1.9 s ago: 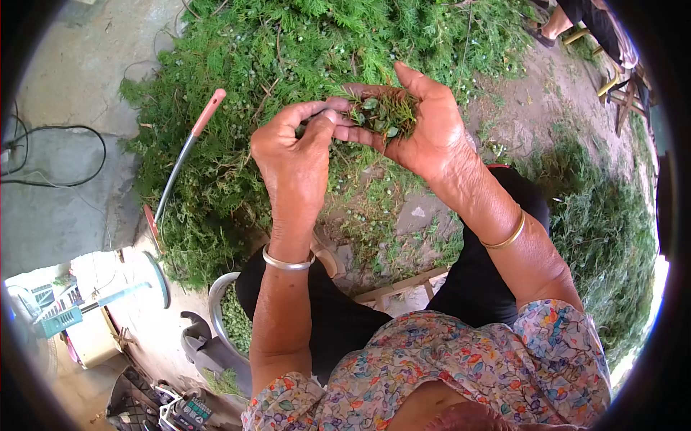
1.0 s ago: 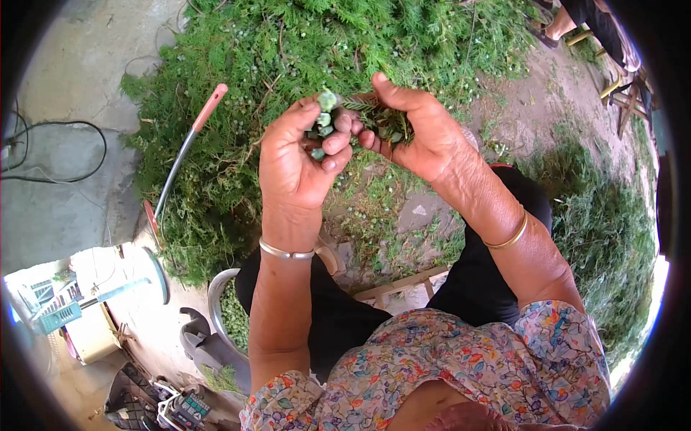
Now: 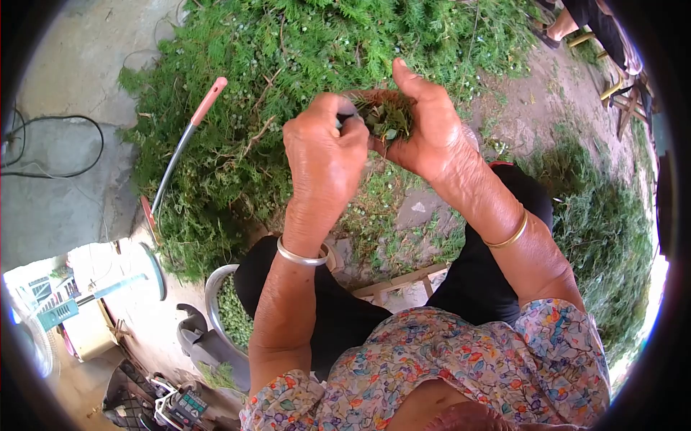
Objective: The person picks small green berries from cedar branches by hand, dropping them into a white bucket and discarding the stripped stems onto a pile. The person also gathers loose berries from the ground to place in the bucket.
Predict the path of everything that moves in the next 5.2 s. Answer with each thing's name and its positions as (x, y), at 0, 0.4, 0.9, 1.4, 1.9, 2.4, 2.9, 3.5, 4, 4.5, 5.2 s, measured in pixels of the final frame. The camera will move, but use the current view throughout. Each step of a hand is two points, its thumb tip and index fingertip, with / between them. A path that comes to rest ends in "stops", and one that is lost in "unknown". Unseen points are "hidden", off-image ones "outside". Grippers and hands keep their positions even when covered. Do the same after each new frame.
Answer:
handful of green berries: (320, 124) (317, 128) (354, 132) (328, 129) (326, 134) (324, 139) hidden hidden hidden (302, 128) (338, 127)
left hand: (348, 116)/(349, 108) (316, 101)/(325, 96) (375, 126)/(371, 115) (317, 112)/(335, 93) (360, 120)/(357, 108) (331, 105)/(337, 90) (359, 114)/(359, 105) (354, 107)/(358, 101) (391, 117)/(387, 105) (285, 91)/(314, 88) (354, 122)/(354, 111)
right hand: (400, 59)/(373, 81) (405, 56)/(376, 69) (403, 58)/(378, 74) (405, 61)/(381, 75) (384, 83)/(366, 87) (397, 71)/(370, 75) (381, 84)/(370, 87) (381, 85)/(366, 94) (381, 84)/(370, 95) (398, 72)/(377, 76) (385, 104)/(369, 100)

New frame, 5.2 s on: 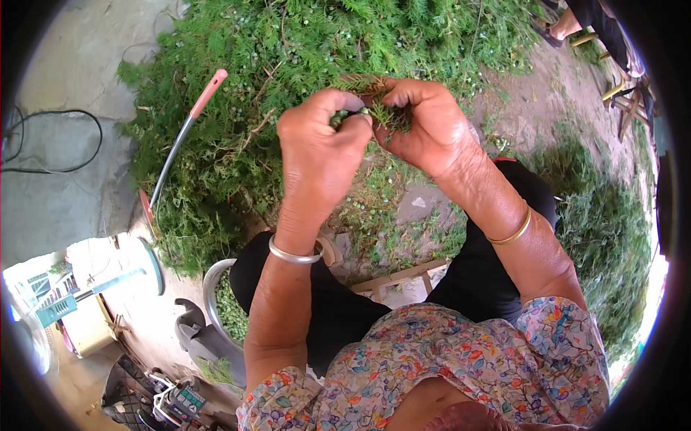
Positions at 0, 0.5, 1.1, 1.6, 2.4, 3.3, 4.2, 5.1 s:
small bunch of cedar sprigs: (383, 108) (446, 87) (441, 104) (457, 98) hidden hidden hidden hidden
handful of green berries: (340, 119) (304, 138) (179, 313) hidden hidden hidden hidden hidden
left hand: (357, 114)/(357, 102) (292, 108)/(312, 113) (166, 302)/(169, 298) (206, 344)/(213, 347) (299, 190)/(299, 187) (348, 228)/(348, 232) (354, 231)/(351, 230) (363, 205)/(354, 201)
right hand: (389, 95)/(373, 92) (462, 38)/(421, 62) (424, 76)/(412, 87) (444, 73)/(431, 82) (559, 114)/(550, 102) (440, 184)/(409, 152) (432, 203)/(402, 166) (423, 203)/(393, 167)

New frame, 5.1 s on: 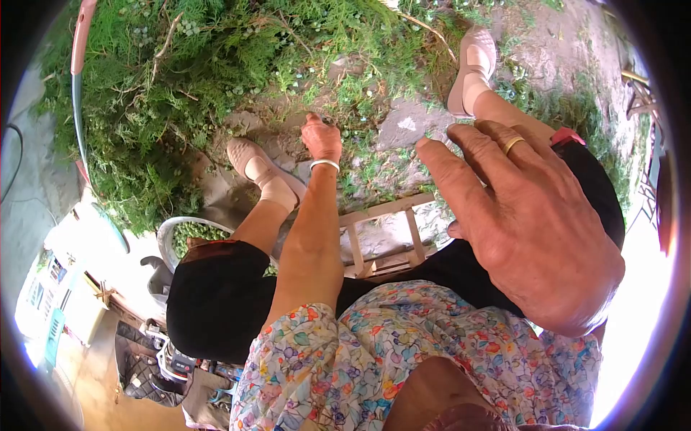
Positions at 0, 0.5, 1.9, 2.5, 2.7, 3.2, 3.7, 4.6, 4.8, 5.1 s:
left hand: (332, 125)/(319, 119) (307, 132)/(306, 133) (335, 140)/(338, 137) (340, 142)/(334, 142) (321, 138)/(321, 137) (329, 148)/(327, 151) (309, 116)/(307, 115) (179, 277)/(179, 269) (174, 259)/(177, 257) (277, 122)/(277, 119)
right hand: (469, 216)/(429, 142) (487, 223)/(454, 159) (487, 204)/(449, 143) (478, 203)/(445, 135) (478, 205)/(445, 137) (479, 202)/(442, 142) (489, 210)/(443, 147) (493, 205)/(490, 171) (508, 198)/(511, 159) (509, 220)/(486, 173)

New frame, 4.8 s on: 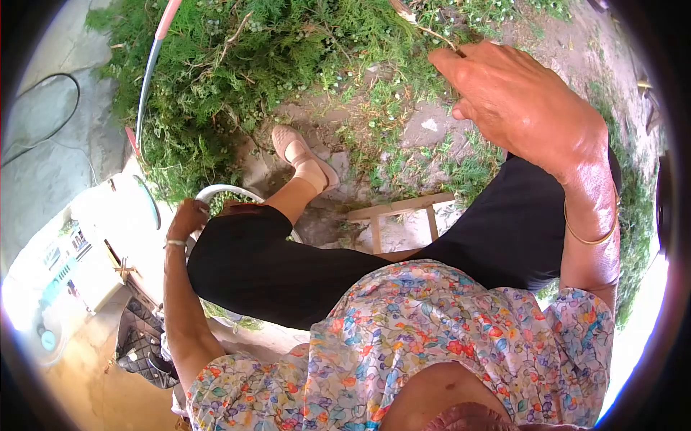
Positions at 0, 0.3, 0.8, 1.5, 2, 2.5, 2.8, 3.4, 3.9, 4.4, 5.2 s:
left hand: (207, 213)/(209, 213) (317, 107)/(317, 105) (370, 124)/(369, 120) (385, 118)/(388, 112) (396, 99)/(394, 99) (389, 99)/(390, 95) (419, 78)/(419, 77) (422, 90)/(423, 82) (402, 106)/(407, 107) (399, 76)/(394, 84) (319, 91)/(321, 88)
right hand: (468, 105)/(455, 69) (481, 133)/(452, 96) (453, 182)/(441, 148) (446, 178)/(434, 142) (449, 182)/(439, 149) (448, 177)/(437, 143) (451, 175)/(438, 143) (455, 166)/(447, 136) (451, 180)/(439, 143) (446, 167)/(432, 132) (492, 100)/(480, 74)

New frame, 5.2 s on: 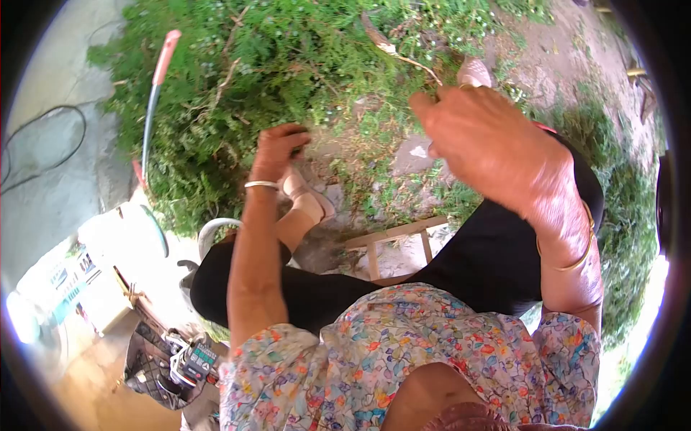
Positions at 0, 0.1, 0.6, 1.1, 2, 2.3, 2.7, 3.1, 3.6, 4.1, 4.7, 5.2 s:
small cedar sprig: hidden hidden hidden hidden (336, 140) (352, 140) (374, 123) (384, 119) hidden hidden hidden hidden
single pale green berry: hidden hidden hidden hidden hidden hidden (390, 116) (389, 105) (388, 88) (394, 84) (400, 88) hidden
left hand: (305, 133)/(307, 129) (246, 168)/(245, 163) (216, 237)/(211, 228) (337, 137)/(333, 115) (329, 134)/(328, 127) (348, 126)/(350, 123) (372, 115)/(381, 102) (390, 119)/(399, 103) (350, 145)/(338, 141) (341, 137)/(328, 133) (326, 155)/(326, 155) (341, 147)/(341, 146)
right hand: (449, 141)/(435, 117) (448, 137)/(434, 107) (442, 145)/(420, 107) (434, 151)/(406, 114) (444, 148)/(420, 122) (445, 137)/(423, 118) (411, 109)/(395, 101) (414, 112)/(411, 105) (407, 86)/(388, 75) (414, 87)/(394, 69) (420, 90)/(399, 75) (413, 157)/(401, 130)

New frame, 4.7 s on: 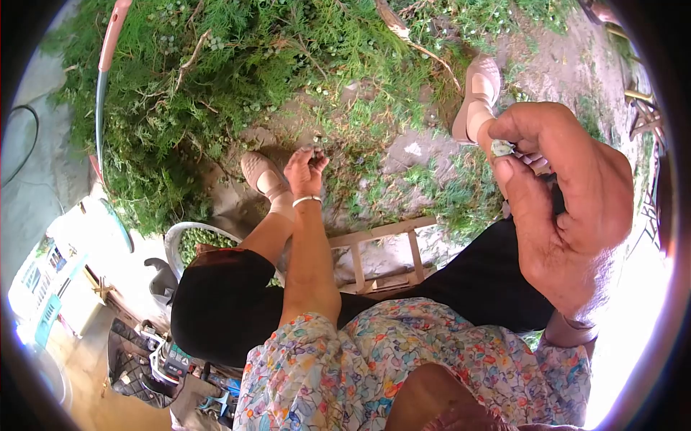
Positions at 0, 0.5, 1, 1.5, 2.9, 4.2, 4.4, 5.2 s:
leafy cedar branch: hidden hidden hidden hidden (157, 106) hidden hidden outside
left hand: (310, 149)/(309, 148) (326, 138)/(326, 138) (412, 114)/(430, 112) (144, 242)/(144, 230) (180, 94)/(181, 98) (341, 156)/(301, 104) unknown
right hand: (526, 158)/(513, 132) (475, 221)/(470, 188) (476, 205)/(471, 173) (487, 172)/(494, 133) (487, 169)/(481, 143) unknown

